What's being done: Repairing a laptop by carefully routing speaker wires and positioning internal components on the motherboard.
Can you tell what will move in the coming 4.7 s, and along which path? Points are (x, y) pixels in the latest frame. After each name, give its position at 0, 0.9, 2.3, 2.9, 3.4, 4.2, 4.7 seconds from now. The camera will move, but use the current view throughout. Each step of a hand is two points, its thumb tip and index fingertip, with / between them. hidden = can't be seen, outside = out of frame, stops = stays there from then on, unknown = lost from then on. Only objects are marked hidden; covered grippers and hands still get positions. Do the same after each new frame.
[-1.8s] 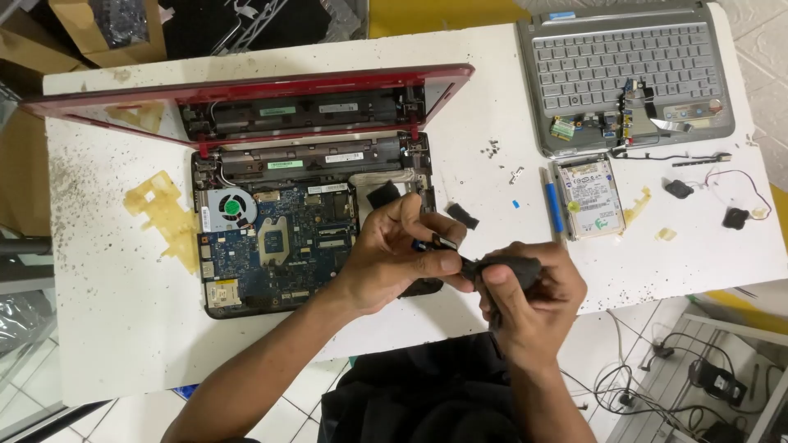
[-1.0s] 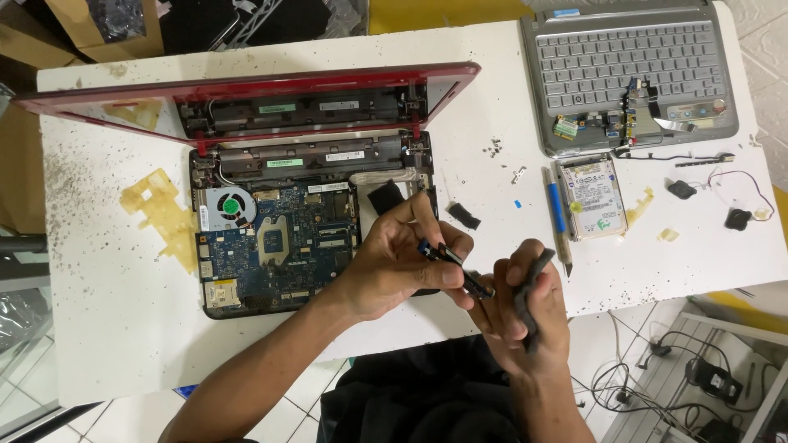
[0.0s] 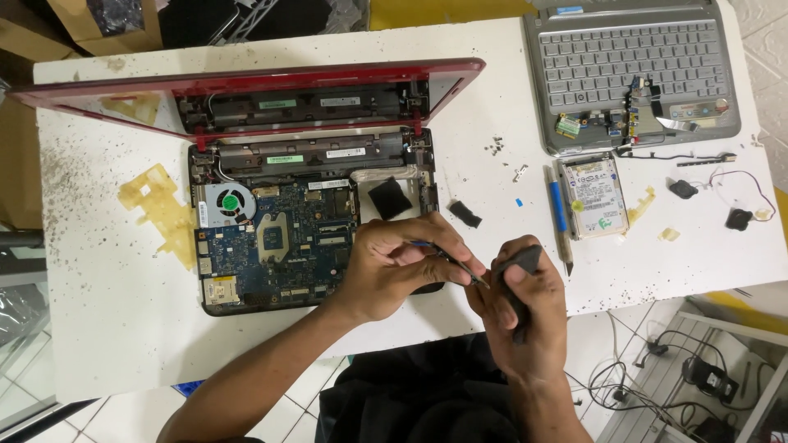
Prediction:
small circuit board with ribbon cable: (458, 265) (465, 263) (475, 272) (473, 271) (464, 254) (461, 274) (452, 271)
dark gray cleaning cloth: (517, 281) (495, 311) (551, 255) (514, 267) (497, 277) (511, 277) (546, 284)
left hand: (464, 277)/(463, 260) (467, 287)/(476, 246) (472, 269)/(486, 249) (481, 271)/(490, 245) (467, 262)/(477, 241) (465, 265)/(481, 256) (463, 265)/(471, 244)
right hand: (509, 268)/(504, 272) (495, 291)/(485, 290) (547, 250)/(567, 247) (511, 262)/(515, 258) (478, 276)/(490, 279) (489, 273)/(504, 277) (527, 282)/(536, 280)

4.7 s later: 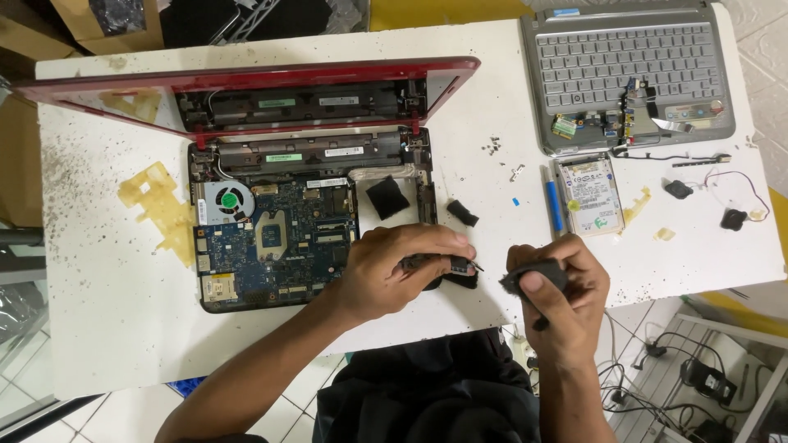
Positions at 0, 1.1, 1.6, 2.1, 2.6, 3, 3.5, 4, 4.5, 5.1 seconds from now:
small circuit board with ribbon cable: (446, 265) (455, 276) (451, 269) (455, 276) (425, 245) (432, 246) (448, 238) (451, 244) (455, 246) (450, 239)
dark gray cleaning cloth: (539, 278) (506, 275) (520, 280) (497, 273) (518, 277) (481, 263) (495, 267) (469, 271) (493, 283) (472, 268)
left hand: (457, 259)/(464, 238) (456, 260)/(463, 259) (449, 244)/(472, 252) (458, 248)/(477, 267) (439, 235)/(439, 235) (448, 238)/(450, 233) (455, 233)/(462, 205) (460, 245)/(460, 228) (459, 240)/(454, 213) (445, 225)/(444, 209)
right hand: (520, 276)/(530, 274) (478, 270)/(512, 288) (490, 274)/(513, 287) (470, 268)/(485, 279) (502, 273)/(514, 276) (462, 258)/(471, 266) (479, 263)/(487, 271) (445, 262)/(461, 279) (492, 276)/(495, 281) (470, 265)/(476, 268)

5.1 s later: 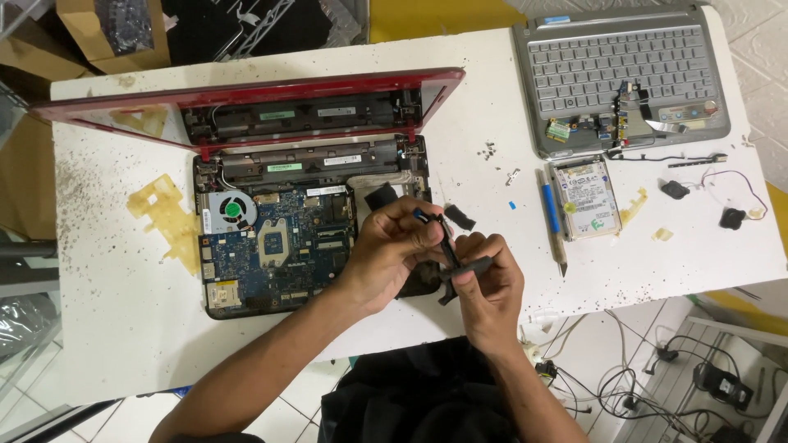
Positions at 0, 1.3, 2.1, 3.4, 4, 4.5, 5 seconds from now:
small circuit board with ribbon cable: (445, 244) (469, 262) (474, 267) (475, 278) (477, 275) (475, 275) (470, 276)
dark gray cleaning cloth: (465, 271) (496, 256) (518, 265) (512, 296) (512, 263) (500, 287) (528, 266)
left hand: (439, 229)/(438, 215) (459, 267)/(474, 233) (460, 268)/(479, 237) (465, 284)/(480, 256) (468, 284)/(483, 247) (466, 284)/(482, 243) (462, 279)/(483, 246)
right hand: (462, 268)/(469, 271) (491, 251)/(503, 250) (497, 253)/(494, 256) (521, 296)/(503, 294) (527, 255)/(508, 255) (487, 270)/(488, 271) (493, 253)/(492, 262)

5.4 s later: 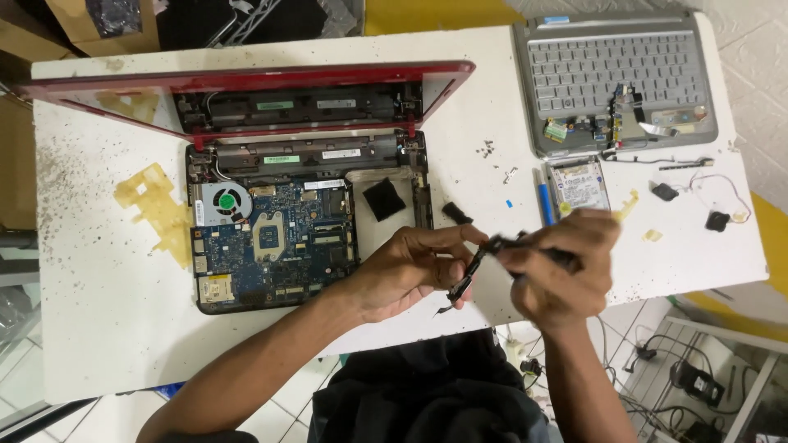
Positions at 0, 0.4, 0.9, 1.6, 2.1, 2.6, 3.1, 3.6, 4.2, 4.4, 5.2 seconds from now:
small circuit board with ribbon cable: (473, 267) (472, 275) (477, 298) (476, 315) (457, 239) (474, 247) (478, 251) (479, 246) (474, 248) (469, 247) (449, 254)
dark gray cleaning cloth: (542, 255) (540, 240) (531, 298) (517, 265) (517, 248) (516, 241) (546, 256) (544, 281) (531, 274) (493, 282) (512, 279)
left hand: (463, 271)/(486, 239) (462, 279)/(486, 247) (467, 301)/(486, 271) (469, 315)/(482, 297) (447, 232)/(438, 211) (469, 261)/(475, 238) (474, 269)/(474, 243) (474, 262)/(473, 235) (471, 267)/(472, 241) (469, 268)/(474, 239) (470, 250)/(468, 240)
right hand: (517, 250)/(502, 255) (527, 237)/(505, 240) (528, 294)/(522, 310) (523, 289)/(511, 282) (510, 245)/(514, 235) (501, 245)/(510, 229) (543, 250)/(561, 254) (513, 244)/(518, 248) (518, 247)/(515, 243) (486, 272)/(479, 266) (495, 254)/(485, 247)

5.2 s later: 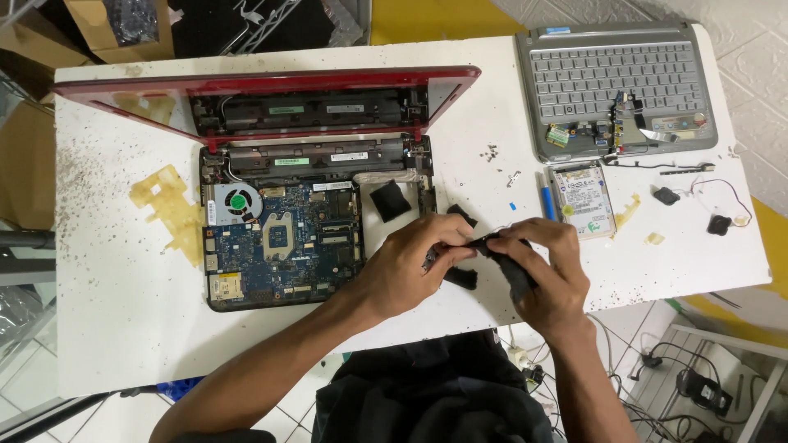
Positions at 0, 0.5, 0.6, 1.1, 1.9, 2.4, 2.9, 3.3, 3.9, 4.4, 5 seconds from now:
small circuit board with ribbon cable: (453, 250) (450, 257) (449, 256) (455, 247) (483, 246) (479, 244) (477, 243) (471, 249) (484, 252) (474, 259) (465, 257)
dark gray cleaning cloth: (515, 273) (502, 283) (494, 281) (522, 257) (528, 265) (546, 261) (502, 282) (501, 283) (552, 255) (510, 283) (501, 289)
left hand: (473, 246)/(472, 236) (473, 260)/(473, 242) (470, 257)/(471, 242) (470, 242)/(472, 242) (487, 252)/(492, 251) (479, 251)/(479, 257) (475, 269)/(493, 225) (473, 268)/(478, 241) (476, 273)/(484, 232) (476, 263)/(479, 246) (480, 268)/(465, 264)
right hand: (498, 249)/(488, 243) (482, 266)/(480, 258) (476, 268)/(471, 260) (517, 242)/(505, 237) (506, 244)/(509, 243) (541, 243)/(542, 242) (500, 268)/(492, 255) (508, 275)/(498, 260) (534, 243)/(527, 228) (504, 276)/(492, 270) (498, 266)/(485, 262)

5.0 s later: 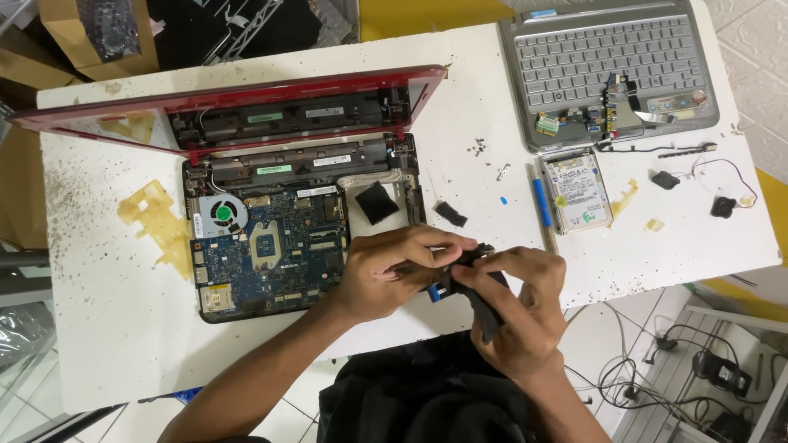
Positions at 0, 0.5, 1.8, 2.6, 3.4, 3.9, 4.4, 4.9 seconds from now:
small circuit board with ribbon cable: (441, 265) (442, 263) (457, 265) (456, 269) (457, 262) (459, 267) (459, 265) (453, 264)
dark gray cleaning cloth: (480, 295) (474, 295) (496, 286) (499, 281) (508, 262) (554, 288) (513, 290) (498, 274)
left hand: (457, 276)/(440, 273) (452, 268)/(449, 263) (460, 274)/(460, 252) (460, 280)/(457, 264) (455, 283)/(457, 250) (449, 279)/(446, 265) (450, 288)/(445, 274) (453, 287)/(438, 285)
right hand: (477, 271)/(463, 268) (482, 277)/(456, 267) (491, 255)/(478, 253) (496, 247)/(482, 250) (503, 236)/(494, 230) (539, 278)/(539, 262) (497, 267)/(509, 274) (496, 251)/(494, 250)

